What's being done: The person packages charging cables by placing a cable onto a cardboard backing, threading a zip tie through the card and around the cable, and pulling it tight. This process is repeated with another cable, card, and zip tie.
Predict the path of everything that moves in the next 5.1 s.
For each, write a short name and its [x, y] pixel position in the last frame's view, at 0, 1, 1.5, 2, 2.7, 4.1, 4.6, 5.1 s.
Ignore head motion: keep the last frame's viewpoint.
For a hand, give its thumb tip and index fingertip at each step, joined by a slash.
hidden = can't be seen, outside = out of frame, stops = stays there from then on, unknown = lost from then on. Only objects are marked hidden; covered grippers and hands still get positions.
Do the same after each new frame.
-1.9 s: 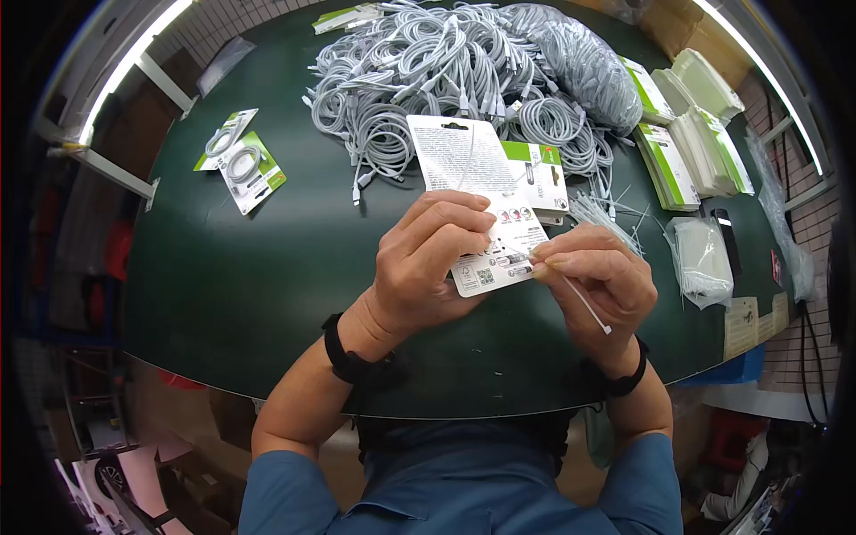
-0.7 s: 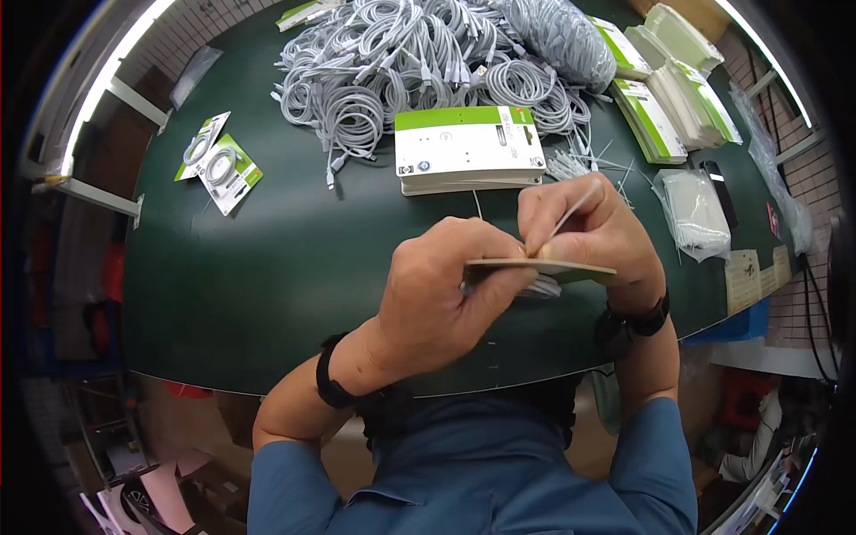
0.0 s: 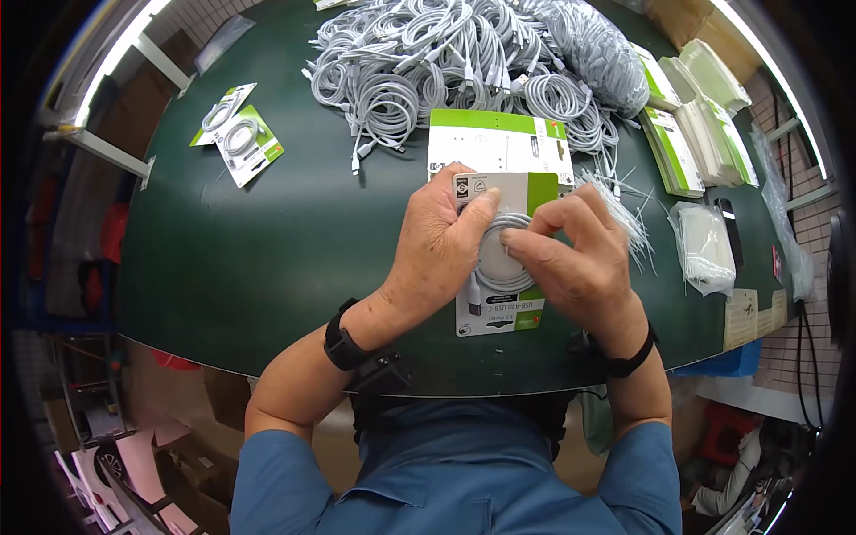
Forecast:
green and white backing card: [504, 254] [511, 211] [508, 212] [520, 237] [525, 245] [523, 243] [522, 247] [518, 249]
coiled white charging cable: [506, 253] [518, 217] [514, 216] [522, 238] [527, 246] [524, 245] [522, 249] [522, 252]
left hand: [492, 192]/[498, 188] [497, 195]/[499, 156] [496, 196]/[501, 154] [515, 219]/[519, 181] [521, 223]/[524, 183] [518, 222]/[521, 187] [519, 231]/[522, 191] [523, 231]/[527, 185]
right hand: [530, 251]/[517, 237] [530, 257]/[538, 253] [520, 268]/[546, 265] [530, 235]/[548, 223] [551, 236]/[542, 219] [544, 229]/[548, 222] [542, 227]/[544, 216] [565, 213]/[568, 192]

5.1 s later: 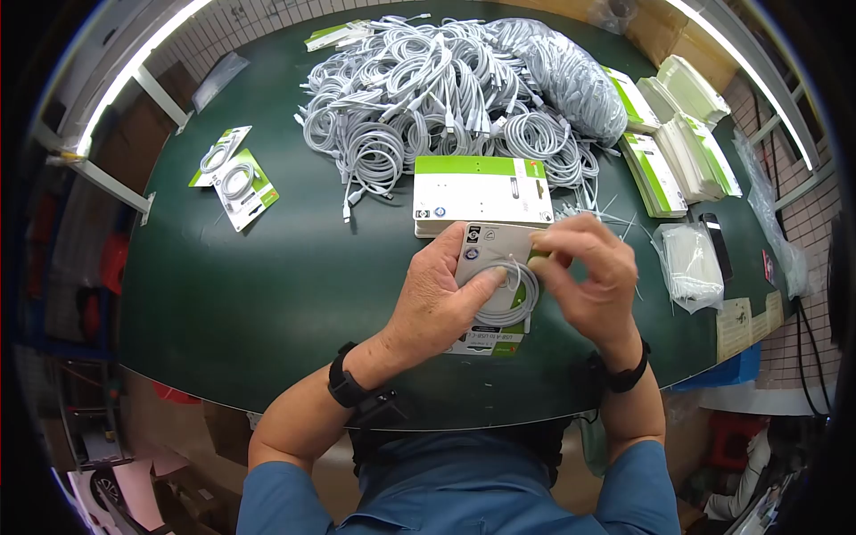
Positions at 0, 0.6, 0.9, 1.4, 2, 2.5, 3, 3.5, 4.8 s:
green and white backing card: [498, 290] [523, 306] [521, 305] [517, 311] [478, 284] [506, 246] [510, 243] [502, 255] [489, 277]
coiled white charging cable: [502, 293] [524, 312] [522, 311] [515, 318] [482, 279] [509, 232] [511, 230] [499, 245] [489, 267]
white zip tie: [515, 273] [527, 297] [525, 295] [519, 290] [484, 237] [511, 192] [515, 191] [501, 210] [491, 227]
left hand: [501, 274]/[504, 230] [517, 295]/[522, 258] [515, 294]/[519, 258] [522, 304]/[515, 270] [481, 241]/[474, 213] [487, 248]/[484, 218] [500, 272]/[499, 214] [500, 286]/[501, 271] [481, 278]/[481, 254]
right hand: [539, 254]/[540, 236] [534, 259]/[523, 261] [530, 255]/[527, 261] [514, 244]/[537, 247] [522, 250]/[518, 232] [532, 240]/[515, 222] [532, 240]/[515, 224] [515, 260]/[509, 251] [540, 233]/[498, 248]

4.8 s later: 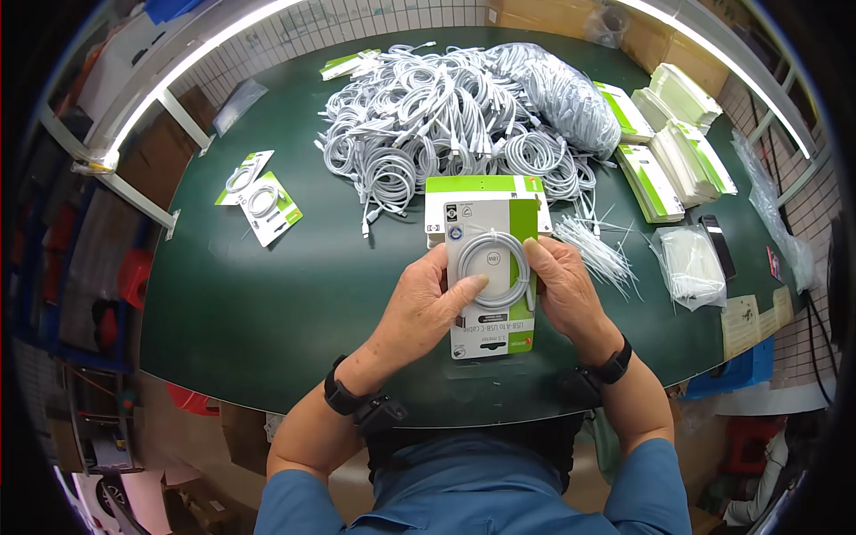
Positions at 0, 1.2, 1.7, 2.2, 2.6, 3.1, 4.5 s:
green and white backing card: [491, 278] [483, 284] [492, 274] [504, 269] [495, 266] [493, 264] [442, 234]
coiled white charging cable: [491, 269] [482, 272] [492, 264] [506, 267] [497, 257] [495, 252] [439, 213]
white zip tie: [491, 234] [488, 242] [493, 233] [510, 238] [502, 221] [503, 218] hidden
left hand: [483, 278]/[483, 259] [498, 302]/[497, 292] [499, 299]/[502, 286] [506, 311]/[516, 285] [508, 295]/[510, 282] [496, 291]/[503, 278] [502, 273]/[511, 258]
right hand: [533, 237]/[499, 253] [509, 257]/[491, 256] [510, 259]/[531, 222] [522, 266]/[529, 239] [522, 268]/[543, 205] [520, 259]/[530, 212] [531, 251]/[539, 220]

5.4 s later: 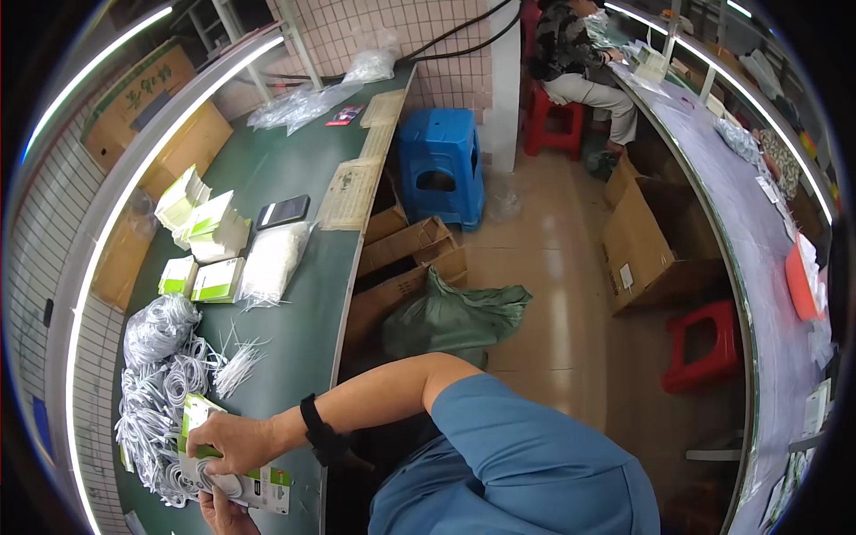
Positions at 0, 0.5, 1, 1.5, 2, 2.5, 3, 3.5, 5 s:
green and white backing card: [227, 481] [234, 510] outside outside stops
coiled white charging cable: [214, 475] [223, 507] outside outside stops
coiled white charging cable: [183, 480] [183, 480] [183, 480] [183, 480] [192, 488] [195, 510] [182, 490] [162, 455] [169, 452]
left hand: [237, 499]/[215, 471] [218, 512]/[217, 502] outside outside [194, 498]/[190, 505] [181, 514]/[181, 512] unknown
right hand: [215, 470]/[197, 454] [236, 455]/[223, 443] [212, 480]/[209, 483] [203, 470]/[197, 472] [196, 468]/[194, 465] [199, 474]/[200, 473] unknown

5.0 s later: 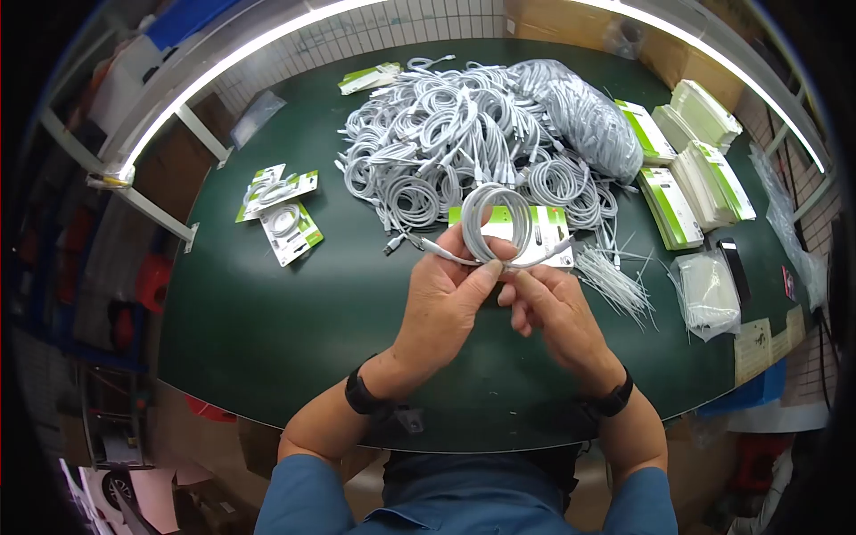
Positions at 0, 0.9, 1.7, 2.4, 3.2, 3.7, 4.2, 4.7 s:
coiled white charging cable: [495, 225] [538, 223] [500, 253] [495, 282] [483, 331] [492, 322] [488, 321] [523, 282]
left hand: [495, 264]/[491, 220] [540, 284]/[560, 261] [431, 232]/[469, 214] [438, 235]/[475, 213] [483, 335]/[486, 315] [492, 319]/[496, 298] [490, 319]/[491, 279] [529, 326]/[528, 262]
right hand: [522, 274]/[498, 279] [572, 261]/[566, 226] [541, 264]/[528, 273] [548, 271]/[519, 245] [493, 346]/[495, 350] [503, 334]/[502, 346] [512, 335]/[513, 351] [549, 291]/[537, 314]

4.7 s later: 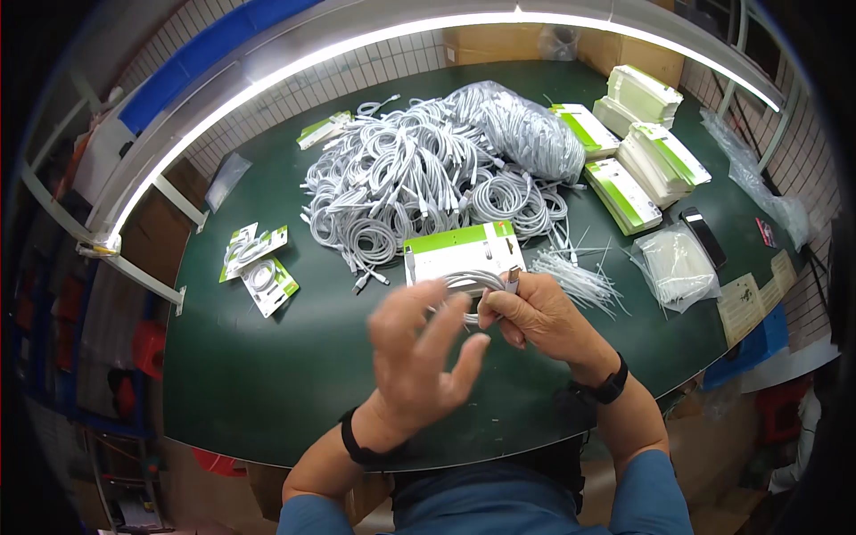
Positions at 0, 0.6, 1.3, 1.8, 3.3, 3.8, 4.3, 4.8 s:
coiled white charging cable: [468, 294] [473, 285] [474, 299] [490, 306] [549, 218] [483, 292] [470, 308] [455, 326]
green and white backing card: [463, 254] [463, 254] [463, 254] [463, 254] [467, 255] [478, 339] [441, 358] [463, 347]
left hand: [475, 331]/[442, 272] [490, 329]/[503, 310] [481, 352]/[505, 333] [480, 353]/[502, 340] [441, 251]/[450, 242] [457, 348]/[461, 338] [436, 352]/[475, 364] [443, 375]/[463, 357]
right hand: [488, 297]/[484, 320] [503, 278]/[493, 244] [502, 332]/[498, 315] [508, 350]/[499, 312] [548, 254]/[552, 242] [488, 326]/[490, 314] [477, 344]/[478, 333] [472, 363]/[472, 351]

